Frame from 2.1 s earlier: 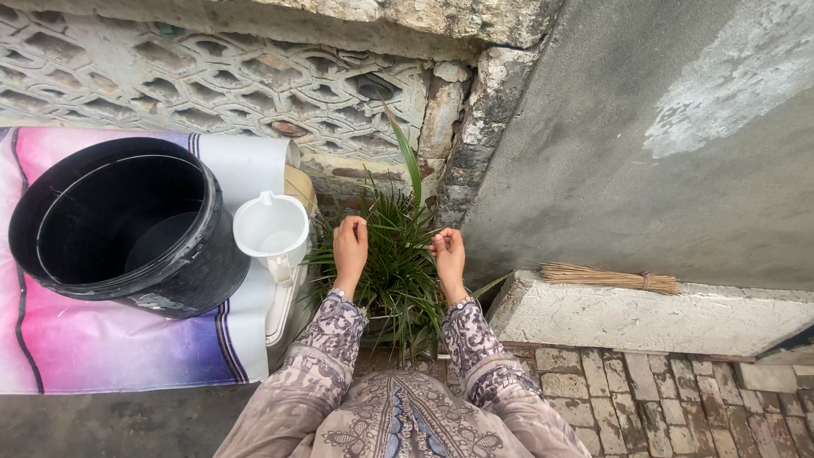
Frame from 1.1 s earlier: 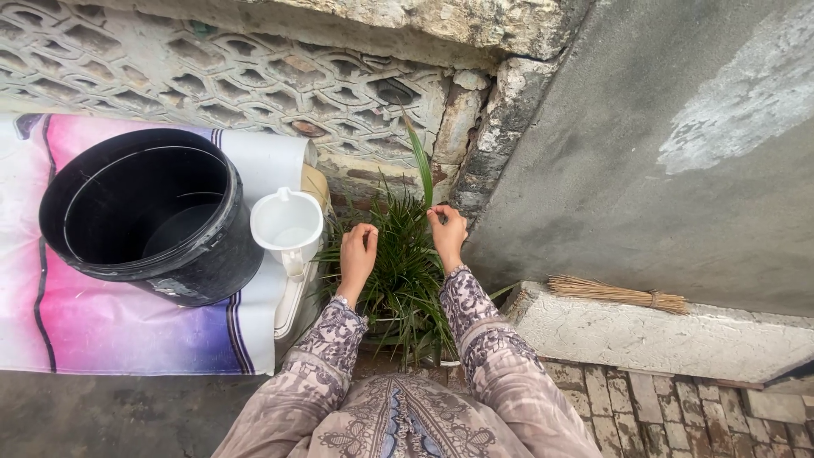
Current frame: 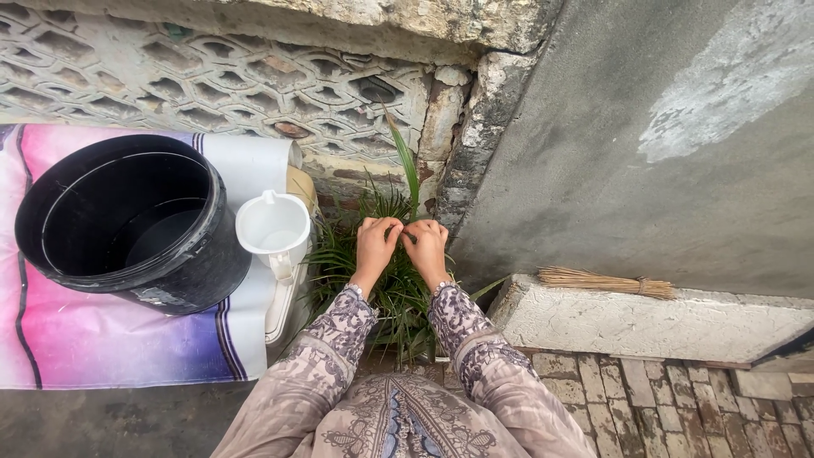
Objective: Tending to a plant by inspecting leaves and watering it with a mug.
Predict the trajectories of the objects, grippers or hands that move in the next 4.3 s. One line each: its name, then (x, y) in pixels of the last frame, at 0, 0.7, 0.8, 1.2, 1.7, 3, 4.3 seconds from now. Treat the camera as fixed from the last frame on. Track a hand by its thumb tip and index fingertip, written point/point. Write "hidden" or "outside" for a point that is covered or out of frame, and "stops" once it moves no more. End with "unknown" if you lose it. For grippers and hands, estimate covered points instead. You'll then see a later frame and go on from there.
left hand: (401, 227)/(399, 226) (397, 229)/(395, 226) (399, 230)/(398, 227) (403, 229)/(403, 227) (402, 230)/(402, 227) (406, 234)/(405, 232) (371, 224)/(375, 226)
right hand: (401, 236)/(404, 229) (398, 244)/(405, 236) (401, 241)/(406, 236) (407, 235)/(412, 232) (409, 234)/(412, 232) (411, 242)/(415, 235) (430, 233)/(435, 223)

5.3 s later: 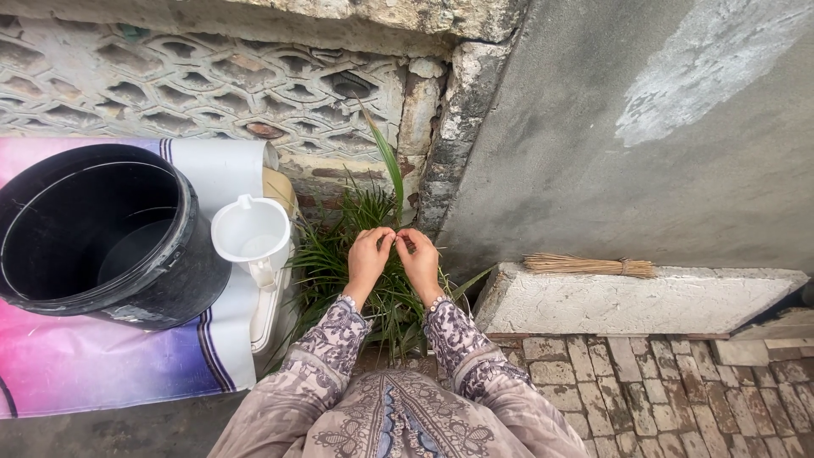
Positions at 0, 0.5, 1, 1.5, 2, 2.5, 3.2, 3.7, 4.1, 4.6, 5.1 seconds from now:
left hand: (392, 235)/(389, 234) (332, 226)/(335, 228) (305, 216)/(310, 211) (273, 220)/(286, 213) (354, 255)/(357, 254) (395, 268)/(396, 256) (395, 268)/(391, 266) (388, 260)/(386, 256) (390, 265)/(388, 261) (335, 254)/(333, 252) (342, 226)/(339, 217)
right hand: (398, 239)/(400, 233) (449, 239)/(448, 240) (441, 250)/(438, 247) (381, 258)/(393, 260) (398, 262)/(402, 261) (403, 263)/(406, 254) (400, 267)/(405, 257) (392, 262)/(396, 260) (396, 264)/(398, 264) (425, 272)/(424, 276) (468, 256)/(459, 259)

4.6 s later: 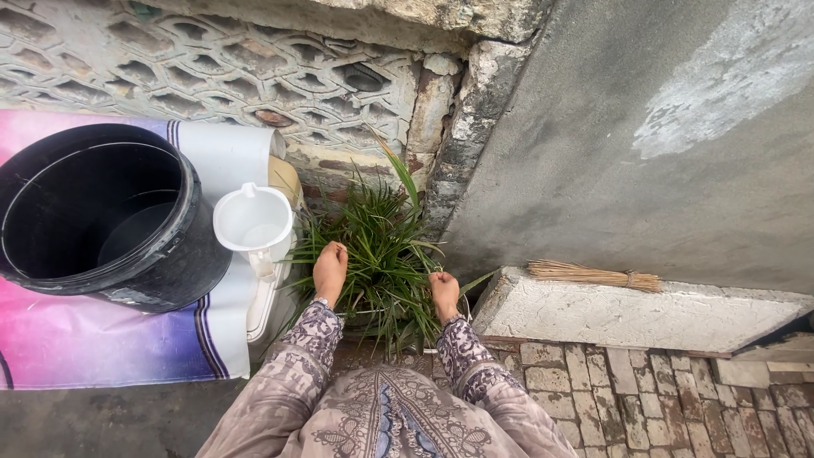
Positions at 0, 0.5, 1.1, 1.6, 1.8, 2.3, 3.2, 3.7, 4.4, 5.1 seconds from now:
left hand: (344, 250)/(341, 247) (354, 221)/(351, 213) (312, 240)/(312, 234) (299, 256)/(301, 250) (311, 253)/(311, 249) (334, 249)/(335, 244) (334, 256)/(333, 251) (361, 253)/(359, 246) (363, 249)/(360, 245) (372, 243)/(370, 239)
right hand: (432, 273)/(431, 276) (476, 259)/(467, 261) (406, 268)/(410, 259) (407, 265)/(408, 263) (416, 259)/(418, 260) (411, 246)/(409, 255) (368, 250)/(367, 248) (369, 248)/(366, 247) (368, 251)/(370, 247) (377, 243)/(379, 239)

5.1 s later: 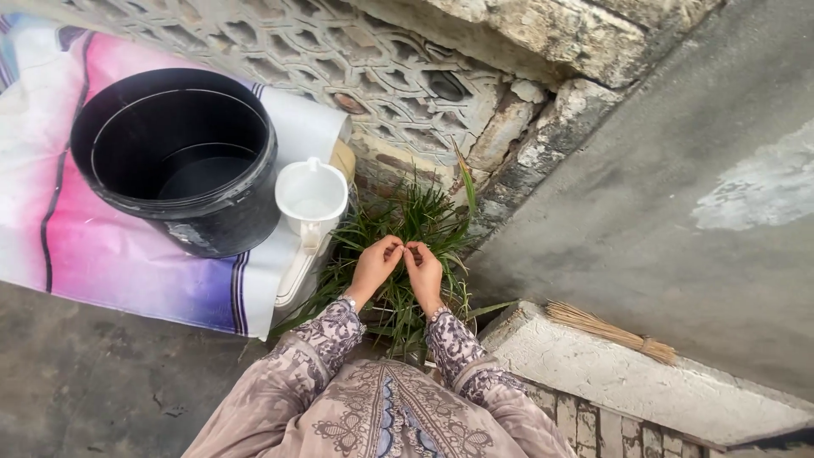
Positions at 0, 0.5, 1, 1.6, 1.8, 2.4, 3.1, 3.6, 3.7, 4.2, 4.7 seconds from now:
left hand: (401, 248)/(400, 244) (405, 247)/(403, 239) (404, 248)/(404, 240) (385, 233)/(382, 231) (359, 227)/(358, 227) (359, 226)/(357, 218) (372, 225)/(371, 216) (406, 237)/(406, 227) (404, 236)/(397, 221) (429, 234)/(426, 230) (430, 251)/(428, 244)
right hand: (405, 250)/(407, 246) (411, 244)/(412, 240) (410, 246)/(413, 242) (420, 247)/(415, 250) (434, 260)/(428, 262) (449, 241)/(448, 238) (426, 215)/(425, 210) (435, 225)/(436, 223) (440, 230)/(440, 228) (447, 243)/(450, 239) (436, 252)/(439, 248)

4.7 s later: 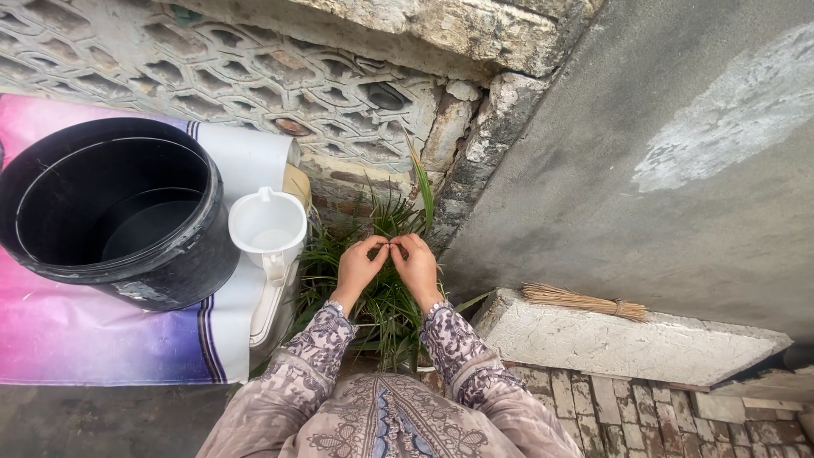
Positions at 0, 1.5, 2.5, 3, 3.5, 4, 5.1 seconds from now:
long broad green leaf: (424, 183) (424, 183) (424, 183) (424, 183) (424, 183) (404, 186) (406, 187)
left hand: (387, 247)/(385, 241) (341, 238)/(340, 237) (391, 238)/(388, 229) (409, 228)/(408, 227) (406, 236)/(396, 220) (403, 266)/(397, 259) (408, 240)/(401, 248)
right hand: (392, 246)/(394, 242) (443, 253)/(445, 250) (417, 225)/(422, 224) (418, 237)/(423, 237) (423, 239)/(421, 249) (412, 242)/(413, 244) (405, 218)/(404, 218)

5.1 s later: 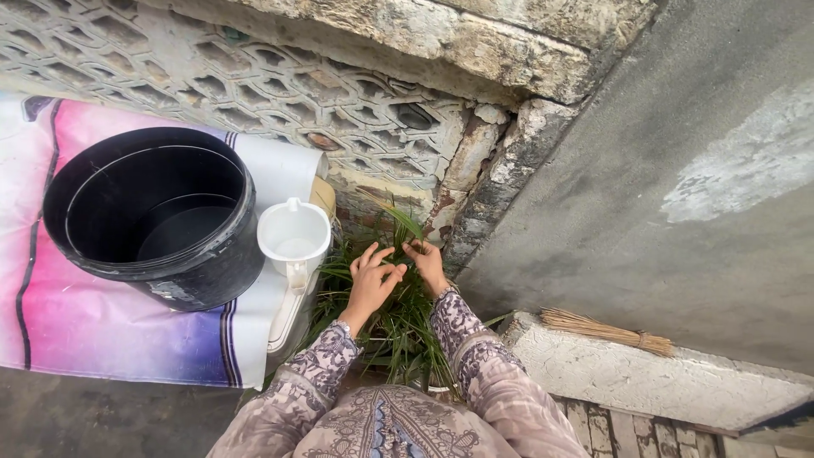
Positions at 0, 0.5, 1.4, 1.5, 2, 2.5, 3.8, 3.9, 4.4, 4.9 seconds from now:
long broad green leaf: (402, 219) (403, 229) (395, 236) (394, 236) (409, 225) (424, 218) (400, 234) (395, 239) (404, 230) (416, 227)
left hand: (403, 271)/(396, 279) (398, 252)/(398, 241) (405, 250)/(399, 244) (405, 250)/(398, 244) (403, 248)/(402, 245) (400, 251)/(402, 237) (396, 249)/(396, 241) (397, 248)/(400, 234) (395, 246)/(396, 239) (398, 249)/(397, 244)

